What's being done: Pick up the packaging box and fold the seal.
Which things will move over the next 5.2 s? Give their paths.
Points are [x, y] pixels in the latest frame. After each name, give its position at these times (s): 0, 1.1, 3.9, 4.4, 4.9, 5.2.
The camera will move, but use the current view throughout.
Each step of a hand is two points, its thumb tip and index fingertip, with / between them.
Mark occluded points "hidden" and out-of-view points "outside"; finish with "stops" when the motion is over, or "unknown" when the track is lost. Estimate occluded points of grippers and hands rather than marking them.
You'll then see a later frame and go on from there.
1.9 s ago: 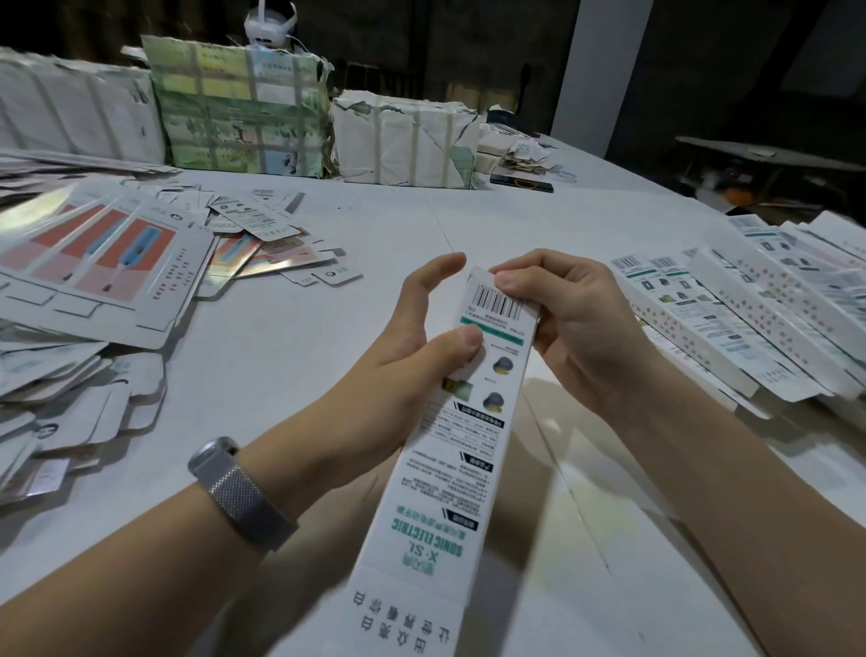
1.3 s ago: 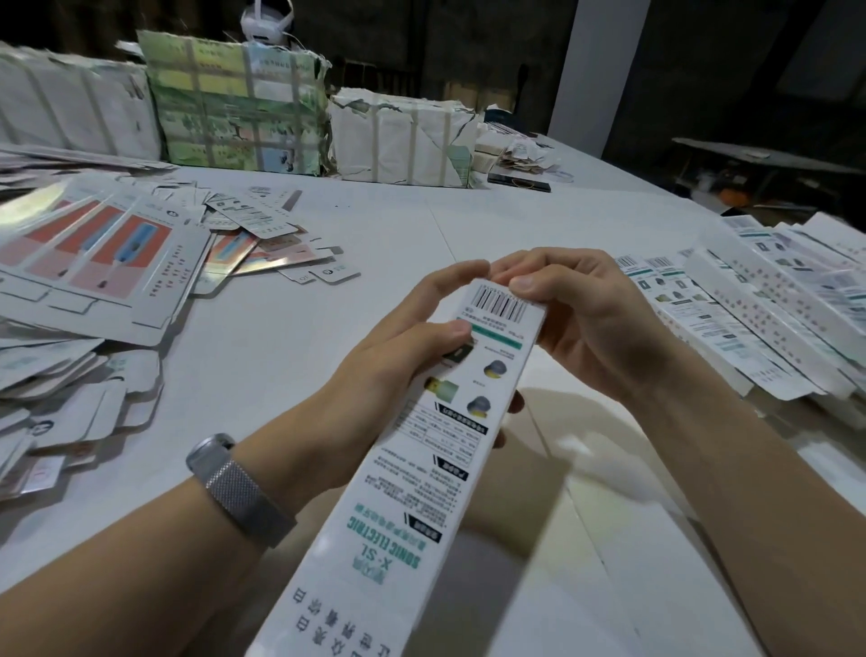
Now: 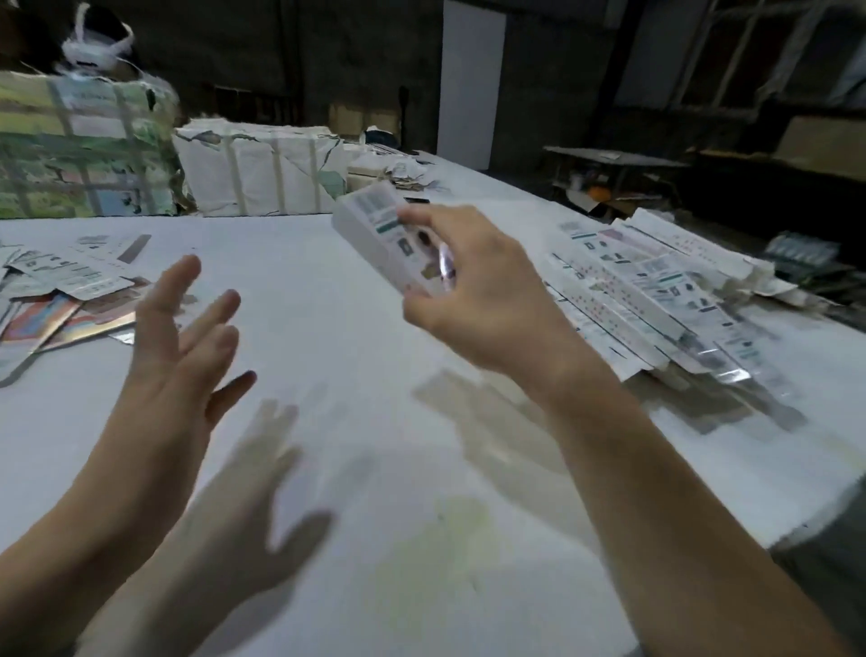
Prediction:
white toothbrush packaging box: hidden outside [218, 472] [210, 481] [221, 505] [212, 509]
left hand: [211, 339]/[192, 262] [36, 379]/outside unknown
right hand: [403, 297]/[399, 206] [344, 354]/[326, 344] [282, 281]/[293, 311] [267, 270]/[276, 248] [260, 284]/[236, 325] [265, 295]/[267, 254]

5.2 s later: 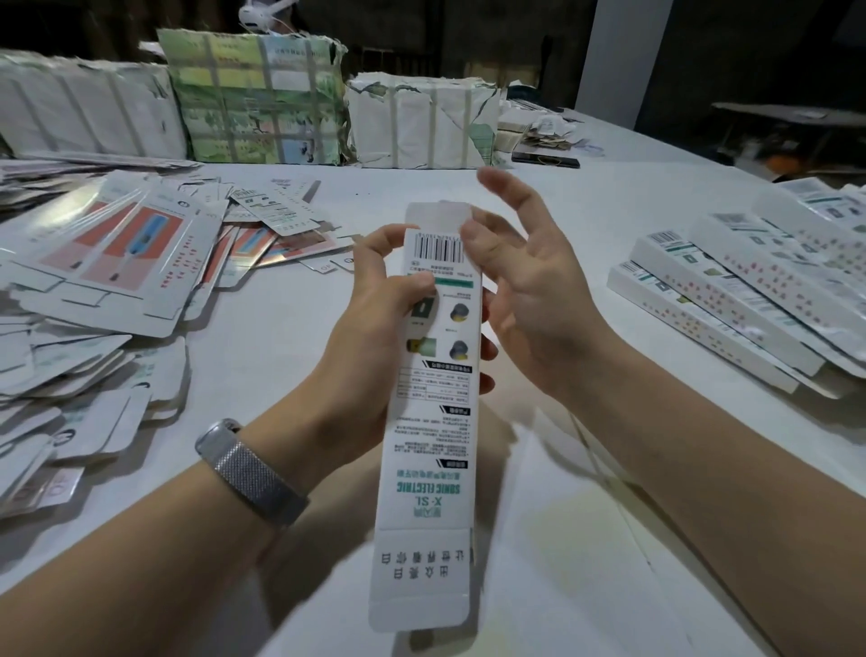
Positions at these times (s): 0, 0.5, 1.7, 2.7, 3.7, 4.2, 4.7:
white toothbrush packaging box: [433, 413] [431, 417] [417, 426] [672, 243] [738, 314] stops
white toothbrush packaging box: [138, 251] [138, 251] [138, 251] [138, 251] [138, 251] [131, 250] [268, 247]
left hand: [432, 278]/[433, 238] [437, 279]/[435, 226] [419, 275]/[432, 231] [435, 308]/[444, 195] [295, 310]/[279, 264] [245, 292]/[235, 252] [231, 257]/[259, 203]
right hand: [463, 228]/[471, 186] [473, 207]/[464, 237] [473, 220]/[438, 237] [612, 212]/[600, 156] [446, 262]/[450, 277] [436, 281]/[442, 297] [439, 279]/[443, 293]

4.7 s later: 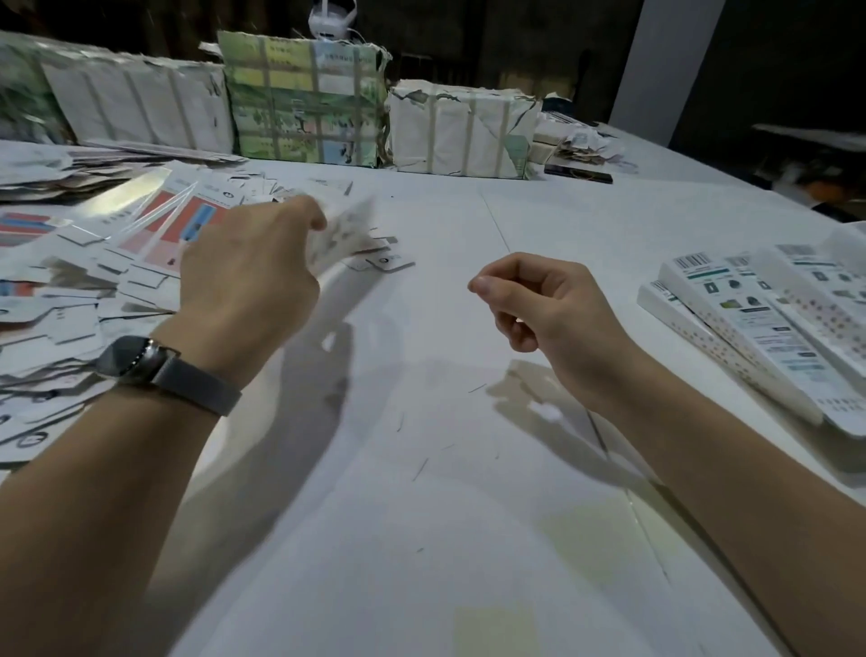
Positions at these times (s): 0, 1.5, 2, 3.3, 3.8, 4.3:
white toothbrush packaging box: [322, 244] [469, 387] [475, 390] [480, 416] [487, 428] [478, 417]
left hand: [281, 251]/[310, 202] [479, 240]/[538, 269] [475, 247]/[478, 200] [473, 259]/[473, 221] [498, 265]/[498, 211] [483, 254]/[505, 220]
right hand: [475, 284]/[479, 298] [520, 228]/[525, 263] [521, 222]/[524, 210] [527, 231]/[517, 261] [520, 250]/[526, 257] [529, 234]/[513, 253]

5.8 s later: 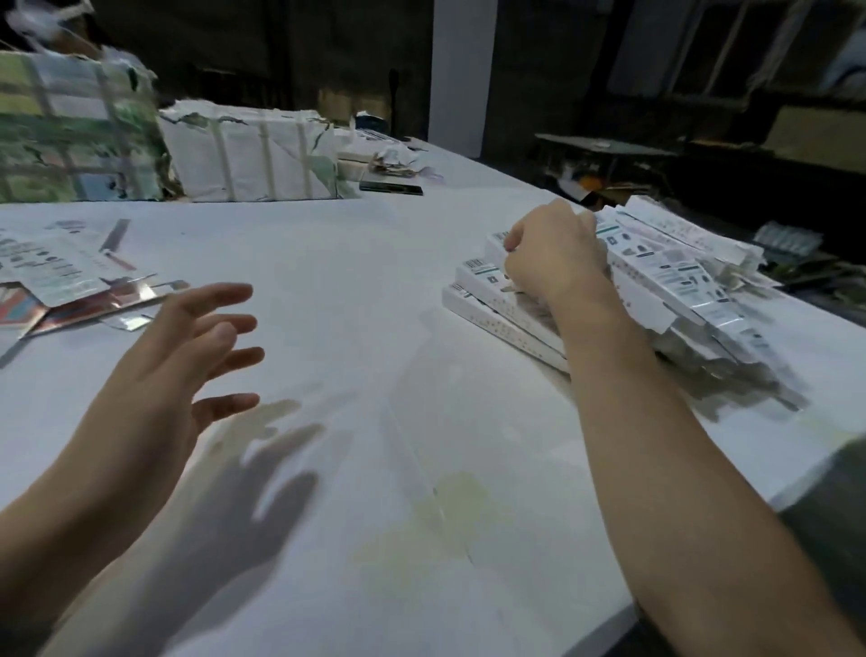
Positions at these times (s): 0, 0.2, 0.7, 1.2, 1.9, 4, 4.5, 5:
white toothbrush packaging box: [595, 278] [517, 305] [517, 305] [517, 305] [517, 305] hidden hidden hidden
white toothbrush packaging box: outside outside outside [35, 284] [175, 366] [163, 476] [175, 474] [229, 467]
left hand: [220, 327]/[244, 287] [224, 349]/[251, 323] outside [90, 343]/[85, 269] [237, 424]/[271, 321] [142, 330]/[312, 347] [245, 313]/[220, 242] [251, 327]/[242, 287]
right hand: [521, 249]/[509, 235] [454, 237]/[436, 221] [323, 318]/[308, 320] [298, 301]/[281, 286] [281, 306]/[272, 214] [312, 283]/[330, 310] [292, 266]/[312, 277] [273, 266]/[256, 255]

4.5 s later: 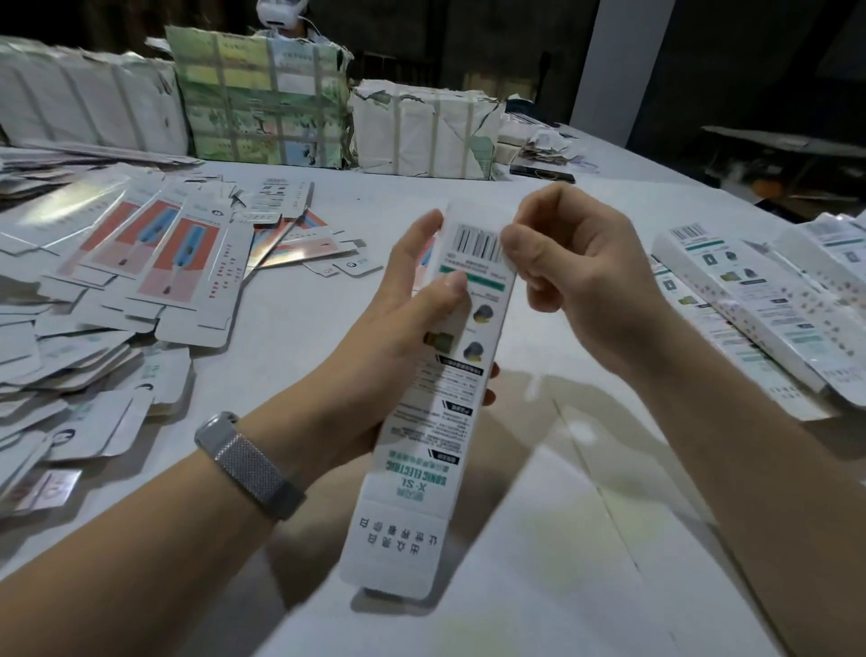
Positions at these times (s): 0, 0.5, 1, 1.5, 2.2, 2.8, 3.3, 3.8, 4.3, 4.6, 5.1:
white toothbrush packaging box: [436, 400] [477, 404] [475, 412] [466, 443] [446, 438] [444, 441] [458, 380] [582, 285] hidden hidden hidden
white toothbrush packaging box: [187, 264] [187, 264] [187, 264] [187, 264] [187, 264] [187, 264] [187, 264] [187, 264] [187, 264] [187, 264] [224, 265]
left hand: [462, 272]/[447, 203] [461, 286]/[453, 248] [466, 288]/[451, 239] [476, 302]/[461, 232] [470, 294]/[481, 231] [455, 284]/[460, 247] [426, 254]/[413, 208] [479, 329]/[447, 206] [443, 289]/[469, 266] [310, 292]/[298, 243] [245, 304]/[234, 283]
right hand: [508, 234]/[524, 247] [489, 232]/[475, 220] [489, 251]/[480, 246] [490, 253]/[487, 256] [502, 249]/[490, 267] [507, 245]/[468, 254] [470, 254]/[453, 206] [525, 242]/[587, 130] [717, 170]/[704, 158] [508, 253]/[491, 243] [458, 299]/[434, 293]

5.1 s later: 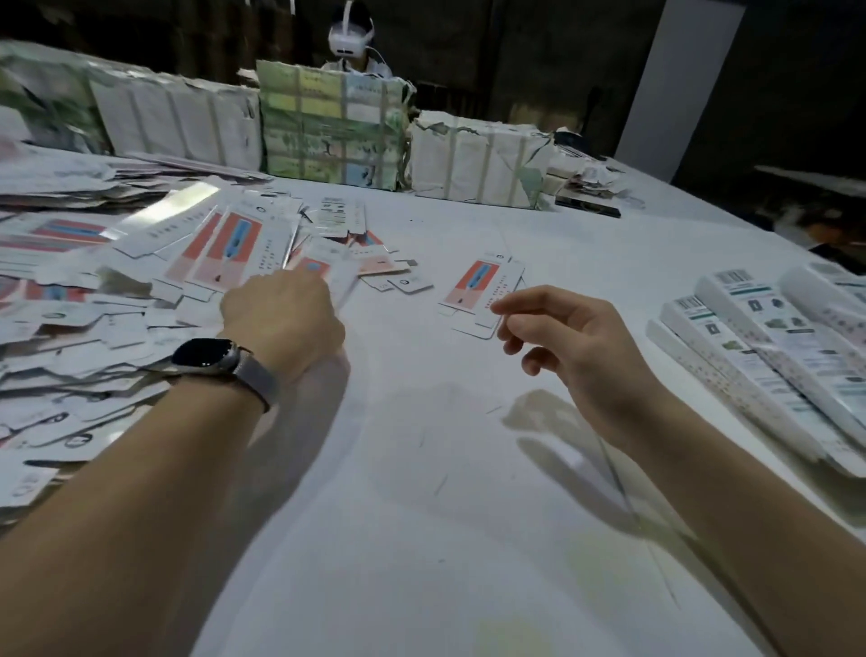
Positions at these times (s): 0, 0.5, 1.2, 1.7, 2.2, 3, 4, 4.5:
white toothbrush packaging box: [314, 278] [396, 328] [498, 314] [492, 363] [481, 387] [521, 415] [543, 433] [520, 439]
left hand: [313, 311]/[304, 292] [431, 361]/[385, 344] [472, 332]/[509, 284] [478, 334]/[490, 296] [469, 293]/[528, 268] [526, 306]/[523, 254] [524, 317]/[503, 243] [527, 320]/[528, 263]
right hand: [514, 324]/[491, 316] [509, 326]/[487, 319] [549, 285]/[578, 216] [520, 299]/[536, 241] [518, 304]/[518, 259] [566, 261]/[576, 293] [559, 286]/[569, 241] [548, 286]/[546, 286]

